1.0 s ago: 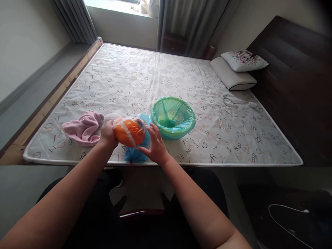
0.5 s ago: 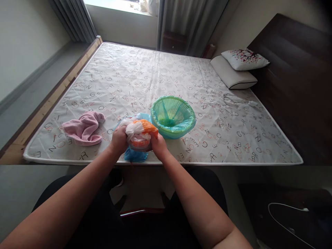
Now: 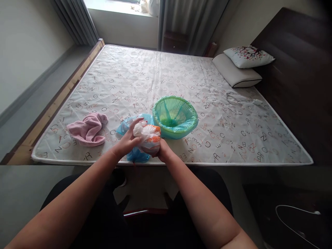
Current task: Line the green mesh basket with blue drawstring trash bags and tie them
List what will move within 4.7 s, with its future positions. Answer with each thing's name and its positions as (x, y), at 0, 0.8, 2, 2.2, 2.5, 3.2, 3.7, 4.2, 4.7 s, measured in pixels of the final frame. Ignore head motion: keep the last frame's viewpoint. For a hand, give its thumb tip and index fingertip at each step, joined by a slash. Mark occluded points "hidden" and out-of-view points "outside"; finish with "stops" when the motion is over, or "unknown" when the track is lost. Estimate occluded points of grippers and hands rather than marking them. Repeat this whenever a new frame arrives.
orange and white plastic bundle: (148, 138) (142, 130) (172, 119) (172, 119) (172, 119) (164, 128) (168, 126) (168, 128) (169, 130)
green mesh basket: (175, 117) (175, 117) (175, 117) (174, 117) (172, 117) (168, 127) (168, 125) (168, 124) (170, 127)
blue drawstring trash bag: (175, 118) (175, 118) (175, 118) (174, 118) (172, 118) (163, 127) (161, 125) (161, 124) (162, 127)
left hand: (143, 137)/(144, 120) (135, 119)/(135, 121) (138, 141)/(135, 137) (138, 139)/(136, 135) (138, 130)/(138, 130) (142, 124)/(141, 126) (144, 127)/(139, 128) (142, 124)/(140, 127) (136, 121)/(132, 122)
right hand: (148, 136)/(145, 140) (139, 144)/(151, 125) (191, 122)/(198, 120) (189, 125)/(198, 125) (184, 127)/(189, 124) (187, 129)/(188, 124) (188, 128)/(190, 123) (189, 128)/(190, 123) (191, 126)/(192, 120)

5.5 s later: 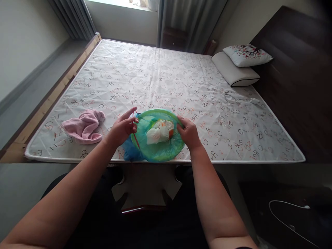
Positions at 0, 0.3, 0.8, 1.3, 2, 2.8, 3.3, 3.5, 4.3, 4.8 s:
orange and white plastic bundle: (160, 132) (158, 134) (165, 122) (162, 125) (162, 125) (162, 125) (162, 125) hidden hidden hidden
green mesh basket: (158, 135) (156, 136) (164, 119) (164, 121) (160, 120) (164, 126) stops
blue drawstring trash bag: (157, 136) (155, 137) (163, 120) (163, 121) (159, 119) (163, 118) (164, 124) (164, 124) (164, 127) (157, 138)
left hand: (136, 119)/(137, 108) (152, 135)/(153, 118) (158, 138)/(157, 133) (151, 131)/(150, 128) (143, 125)/(138, 123) (139, 121)/(135, 125) (134, 105)/(129, 90) (132, 103)/(117, 74) (111, 90)/(98, 69) (157, 123)/(155, 125)
right hand: (176, 125)/(176, 116) (173, 125)/(171, 117) (183, 119)/(186, 122) (177, 127)/(176, 126) (185, 115)/(187, 122) (190, 113)/(187, 110) (187, 106)/(188, 88) (198, 103)/(208, 75) (204, 103)/(219, 77) (156, 120)/(152, 113)

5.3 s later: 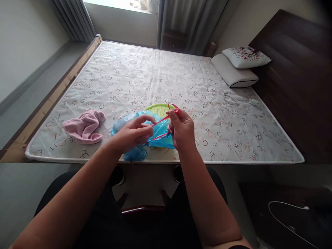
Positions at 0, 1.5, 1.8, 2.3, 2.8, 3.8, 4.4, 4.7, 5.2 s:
blue drawstring trash bag: (160, 133) (154, 127) (151, 127) (149, 125) (153, 129) (156, 128) (153, 125) (154, 126) (154, 130)
left hand: (154, 127)/(157, 126) (148, 115)/(151, 120) (126, 100)/(132, 108) (136, 107)/(140, 113) (151, 119)/(153, 124) (157, 123)/(153, 124) (151, 119)/(146, 121) (157, 125)/(155, 127) (157, 133)/(160, 132)
right hand: (169, 108)/(167, 111) (155, 126)/(155, 105) (152, 128)/(153, 132) (147, 127)/(146, 120) (158, 115)/(158, 119) (159, 123)/(160, 125) (151, 134)/(146, 134) (160, 122)/(153, 115) (157, 119)/(152, 126)

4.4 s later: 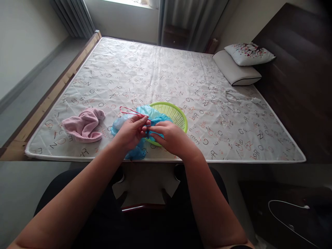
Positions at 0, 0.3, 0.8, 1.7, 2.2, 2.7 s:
blue drawstring trash bag: (154, 123) (154, 125) (154, 129) (161, 126) (154, 125) (102, 94)
left hand: (151, 117)/(146, 119) (158, 124)/(155, 126) (157, 132)/(161, 131) (155, 129)/(154, 116) (135, 112)/(134, 118) (60, 97)/(70, 91)
right hand: (151, 133)/(146, 133) (161, 120)/(154, 113) (158, 117)/(152, 125) (194, 105)/(188, 106) (186, 111)/(180, 109) (180, 127)/(179, 117)

